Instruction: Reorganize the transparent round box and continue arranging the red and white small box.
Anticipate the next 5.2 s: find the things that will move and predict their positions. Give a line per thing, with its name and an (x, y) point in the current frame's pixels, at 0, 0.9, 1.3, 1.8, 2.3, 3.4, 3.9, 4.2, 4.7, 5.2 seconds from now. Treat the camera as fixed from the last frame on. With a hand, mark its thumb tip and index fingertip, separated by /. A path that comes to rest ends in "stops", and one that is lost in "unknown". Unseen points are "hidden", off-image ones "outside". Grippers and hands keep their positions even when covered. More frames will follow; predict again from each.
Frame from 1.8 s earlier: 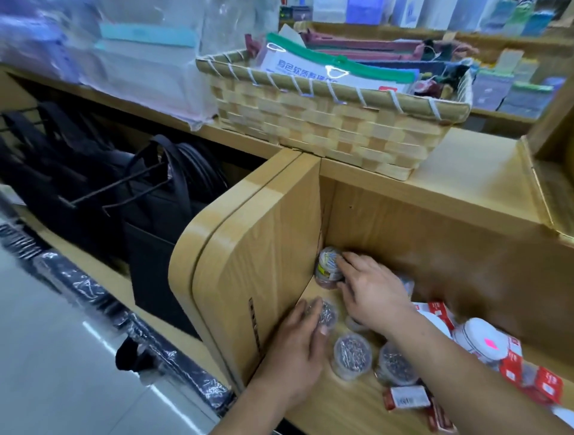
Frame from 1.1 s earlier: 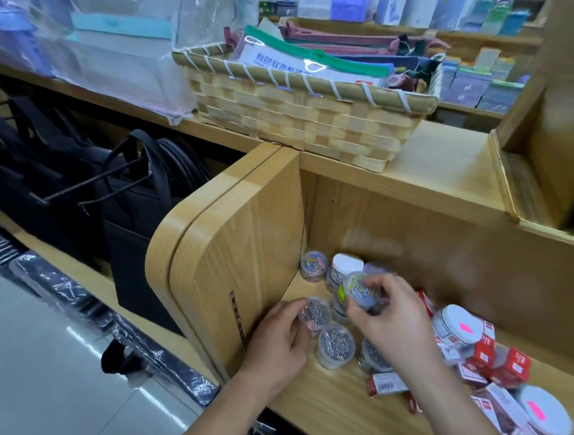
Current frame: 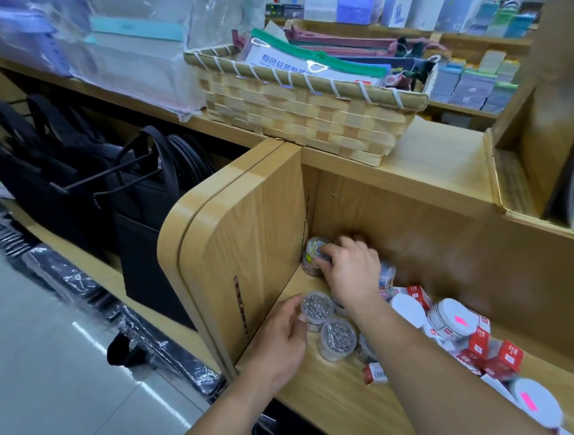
clear round tub of colored clips: (386, 275) (335, 276) (305, 283) stops
clear round tub of colored clips with pink sticker: hidden hidden hidden hidden hidden hidden hidden (348, 269) (339, 274) (311, 272)
white-lidded round jar: (347, 262) (347, 262) (347, 262) (347, 262) (347, 262) (347, 262) (346, 266) (333, 279) (307, 303) (294, 329)
clear round tub of silver clips: (317, 309) (320, 309) (291, 330) (343, 338) (320, 338) stops
clear round tub of silver clips: (343, 299) (343, 299) (343, 299) (343, 299) (343, 299) (347, 296) (357, 316) (358, 320) stops
left hand: (304, 313)/(305, 293) (317, 331)/(325, 306) (292, 351)/(300, 322) (330, 348)/(335, 332) (422, 328)/(421, 299) (332, 282)/(331, 273) (344, 280)/(339, 265) (341, 298)/(331, 274) (323, 317)/(306, 287) (308, 343)/(292, 316)
right hand: (315, 263)/(323, 255) (327, 293)/(342, 281) (304, 301)/(317, 301) (405, 347)/(399, 340) (473, 365)/(472, 354) (352, 298)/(357, 289) (354, 329)/(358, 314) (363, 317)/(369, 319) (330, 282)/(340, 273) (304, 285)/(313, 267)

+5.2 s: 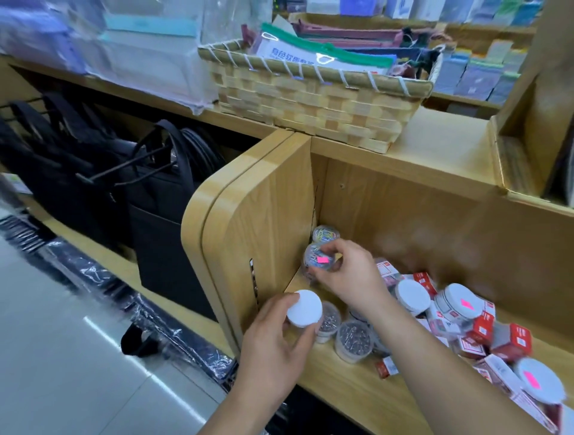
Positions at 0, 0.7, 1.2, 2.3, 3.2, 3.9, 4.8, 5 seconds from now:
white-lidded round jar: (304, 310) (349, 270) (347, 259) (347, 259) (347, 259) (347, 259) (347, 259) hidden
white-lidded round jar with pink sticker: (459, 303) (459, 303) (459, 303) (460, 303) (359, 277) (336, 279) stops
white-lidded round jar: (411, 297) (411, 297) (411, 297) (411, 297) (411, 297) (411, 297) (358, 252) (349, 249)
left hand: (318, 324)/(301, 298) (354, 279)/(346, 273) (325, 282)/(337, 278) (461, 319)/(456, 292) (336, 311)/(332, 283) (330, 322)/(325, 305) (334, 316)/(333, 293) (324, 317)/(322, 294)
right hand: (313, 271)/(321, 254) (395, 293)/(391, 291) (365, 290)/(365, 281) (491, 350)/(490, 338) (347, 288)/(355, 270) (331, 278)/(343, 272) (350, 264)/(358, 246) (348, 261)/(351, 245)

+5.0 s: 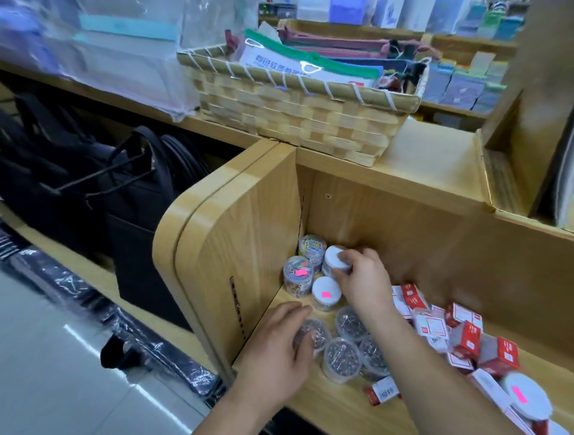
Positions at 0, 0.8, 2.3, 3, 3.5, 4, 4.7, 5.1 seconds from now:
white-lidded round jar with pink sticker: (525, 396) (525, 396) (564, 384) (330, 283) stops
clear round tub of silver clips: (311, 335) (347, 371) (347, 371) (347, 371) (355, 366) (375, 384) stops
clear round tub of silver clips: (342, 359) hidden (385, 401) (397, 420) stops
clear round tub of silver clips: (375, 356) (375, 356) (375, 356) (375, 356) (375, 356) (375, 356) (375, 356) (397, 368)
clear round tub of silver clips: (351, 324) (351, 324) (351, 324) (351, 324) (351, 324) (351, 324) (378, 339) (379, 343)
small red and white box: (465, 340) (465, 340) (465, 340) (465, 340) (465, 340) (465, 340) (484, 344) (495, 347)
small red and white box: (500, 354) (500, 354) (500, 354) (500, 354) (500, 354) (500, 354) (500, 354) (525, 373)
left hand: (310, 334)/(309, 309) (404, 356)/(394, 318) (410, 413)/(400, 361) (299, 363)/(296, 331) (345, 385)/(357, 348) (349, 394)/(351, 343) (393, 330)/(375, 289) (397, 330)/(380, 296)
right hand: (336, 273)/(339, 256) (442, 426)/(460, 397) (545, 394)/(558, 363) (321, 297)/(333, 277) (386, 337)/(394, 313) (358, 296)/(356, 277) (415, 325)/(424, 306) (411, 336)/(407, 327)

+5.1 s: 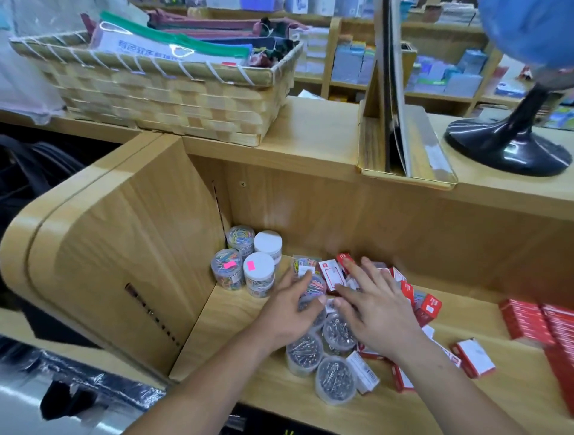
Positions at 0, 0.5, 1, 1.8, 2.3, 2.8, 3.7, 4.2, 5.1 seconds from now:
clear round tub of silver clips: (304, 352) (304, 352) (311, 352) (311, 353) (311, 353) (307, 353) (284, 309) (294, 283) (292, 286)
clear round tub of silver clips: (340, 332) (349, 337) (342, 343) (342, 343) (342, 343) (336, 338) (348, 338) stops
clear round tub of silver clips: (313, 314) (303, 285) (293, 259) stops
clear round tub of colored clips: (314, 287) (333, 293) (329, 298) (288, 281) (217, 300) stops
clear square box of colored clips with barcode: (305, 266) (327, 272) (323, 272) (323, 272) (323, 272) (323, 272) (319, 268) (322, 272) (319, 282)
small red and white box: (428, 308) (446, 316) stops
left hand: (325, 297)/(311, 270) (338, 300)/(330, 274) (318, 376)/(309, 320) (271, 333)/(267, 308) (209, 371)/(225, 335) (295, 383)/(295, 336) (287, 328)/(286, 326) (294, 318)/(293, 285) (306, 349)/(311, 324)
right hand: (337, 300)/(337, 292) (352, 302)/(353, 287) (342, 307)/(327, 289) (276, 297)/(287, 278) (226, 319)/(230, 318) (342, 319)/(336, 320) (315, 271)/(318, 264) (320, 281)/(324, 267) (320, 292)/(317, 273)

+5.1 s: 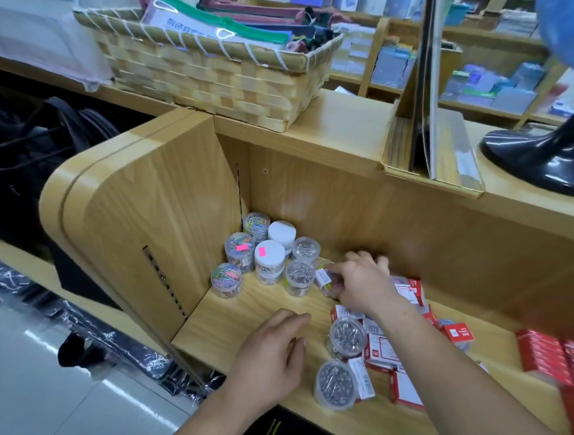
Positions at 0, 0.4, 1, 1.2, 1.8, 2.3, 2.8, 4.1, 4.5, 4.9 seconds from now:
clear round tub of silver clips: (336, 385) (336, 385) (285, 341) (272, 306) (292, 271) (302, 258) stops
clear round tub of silver clips: (346, 337) (346, 337) (334, 337) (320, 257) (312, 239) (310, 234) stops
clear square box of colored clips with red-white label: (404, 292) (404, 292) (404, 292) (404, 292) (404, 292) (404, 292) (404, 292) (409, 287) (307, 342) (289, 340)
clear square box of pins with red-white label: (378, 302) (378, 302) (378, 302) (378, 302) (378, 302) (378, 302) (378, 302) (381, 297) (278, 339) (265, 345)
left hand: (304, 340)/(312, 316) (356, 418)/(346, 351) (294, 363)/(285, 329) (280, 327)/(269, 294) (298, 287)/(286, 259) (305, 275)/(297, 252) (361, 403)/(356, 316) (392, 317)/(385, 277) (294, 367)/(280, 320) (263, 362)/(259, 312)
right hand: (326, 288)/(326, 270) (320, 281)/(340, 272) (330, 347)/(330, 318) (305, 269)/(312, 245) (312, 250)/(311, 234) (328, 260)/(322, 242) (398, 372)/(423, 337) (401, 304)/(413, 284) (293, 360)/(311, 326) (270, 367)/(293, 328)

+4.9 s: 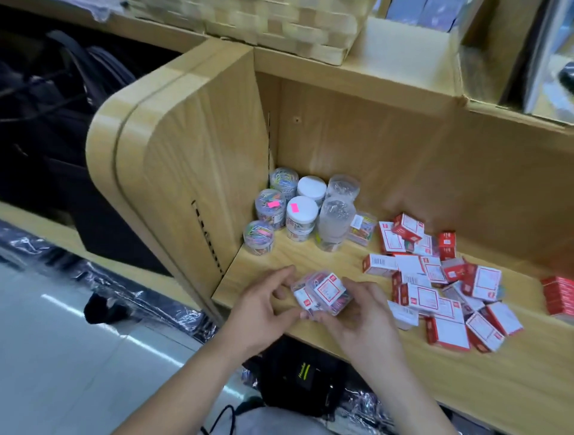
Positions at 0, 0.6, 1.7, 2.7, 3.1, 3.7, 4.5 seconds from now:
clear square box of colored clips with red-white label: (329, 292) (333, 285) (378, 234) (367, 219) stops
clear square box of pins with red-white label: (306, 298) hidden (349, 263) (353, 253) (353, 253) (353, 253) hidden
small clear tub of colored pins: (505, 290) (505, 290) (505, 290) (505, 290) (505, 290) (512, 286) (438, 256)
small red and white box with barcode: (399, 315) (399, 315) (399, 315) (399, 315) (402, 316) (416, 317) (441, 319)
left hand: (306, 313)/(298, 267) (311, 294)/(321, 268) (335, 276)/(342, 265) (348, 287)/(349, 266) (398, 322)/(412, 299) (456, 298)/(464, 265) (437, 296)/(420, 251)
right hand: (314, 318)/(333, 282) (331, 313)/(347, 266) (371, 251)/(380, 230) (397, 242)/(398, 232) (445, 334)/(456, 322) (497, 304)/(481, 279) (438, 261)/(436, 253)

